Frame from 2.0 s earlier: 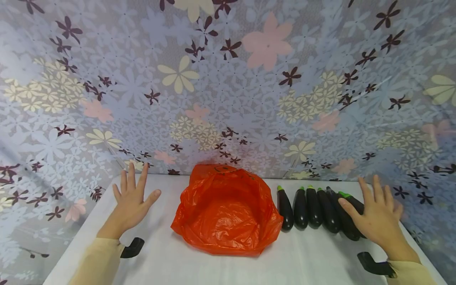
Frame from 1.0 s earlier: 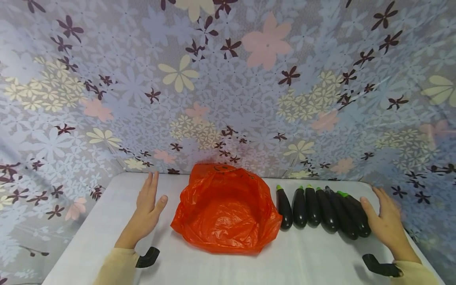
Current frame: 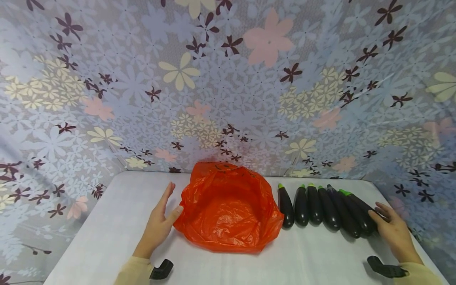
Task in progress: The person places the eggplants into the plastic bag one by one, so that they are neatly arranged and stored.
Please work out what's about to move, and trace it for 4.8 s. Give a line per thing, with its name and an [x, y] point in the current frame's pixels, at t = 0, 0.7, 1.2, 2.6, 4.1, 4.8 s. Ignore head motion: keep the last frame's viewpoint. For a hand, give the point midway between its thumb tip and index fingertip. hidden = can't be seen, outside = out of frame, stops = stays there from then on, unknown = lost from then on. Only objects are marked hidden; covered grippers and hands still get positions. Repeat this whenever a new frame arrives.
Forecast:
dark eggplant with green stem: [363, 209] [365, 208] [369, 207] [352, 199] [307, 206] [278, 216]
left hand: [184, 193] [195, 197] stops
right hand: [381, 204] [381, 210] [383, 210] [363, 201] [319, 207] [290, 217]

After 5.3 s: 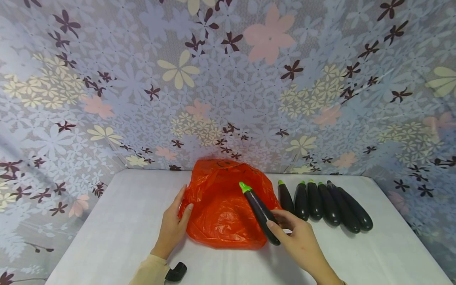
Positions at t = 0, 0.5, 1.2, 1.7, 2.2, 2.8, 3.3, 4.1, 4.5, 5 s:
dark eggplant with green stem: [261, 213] [245, 212] [233, 206] [226, 201] [221, 203] [218, 203] [212, 206] stops
right hand: [272, 215] [255, 214] [241, 206] [233, 201] [228, 203] [224, 206] [227, 202] [256, 203] [294, 194] [331, 189]

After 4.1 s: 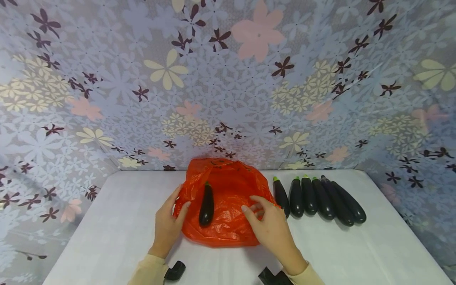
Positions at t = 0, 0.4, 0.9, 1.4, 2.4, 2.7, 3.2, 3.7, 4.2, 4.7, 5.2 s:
dark eggplant with green stem: [351, 203] [351, 203] [351, 203] [351, 203] [351, 203] [351, 203] [351, 201] [353, 201] [352, 199] [352, 195] [341, 194]
right hand: [251, 201] [288, 191] [324, 184] [348, 185] [366, 196] [364, 197] [363, 201] [362, 201] [366, 198] [366, 194] [356, 190]

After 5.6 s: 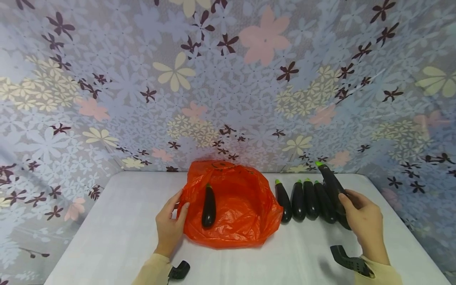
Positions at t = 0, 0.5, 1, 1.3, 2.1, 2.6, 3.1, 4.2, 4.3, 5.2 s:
dark eggplant with green stem: [333, 187] [315, 186] [304, 194] [297, 197] [277, 206] [264, 210] [252, 215] [233, 208] [233, 209] [228, 203]
right hand: [349, 190] [329, 189] [319, 194] [312, 198] [291, 207] [277, 213] [263, 216] [243, 209] [241, 209] [237, 203]

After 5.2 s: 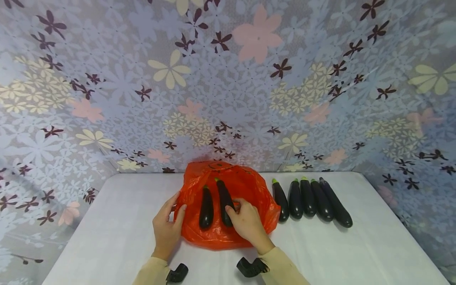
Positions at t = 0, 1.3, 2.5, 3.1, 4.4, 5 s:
right hand: [235, 202] [228, 204] [232, 202] [244, 206] [299, 185] [322, 181]

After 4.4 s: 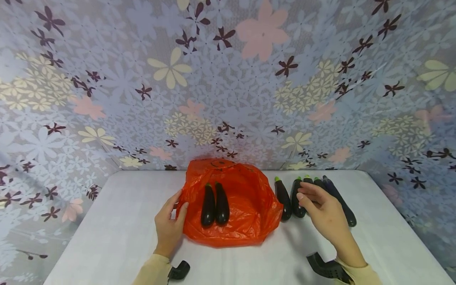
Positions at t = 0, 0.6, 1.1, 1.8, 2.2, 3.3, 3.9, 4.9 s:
right hand: [303, 186] [326, 181] [341, 183] [351, 186] [353, 190] [347, 196] [345, 196] [352, 194]

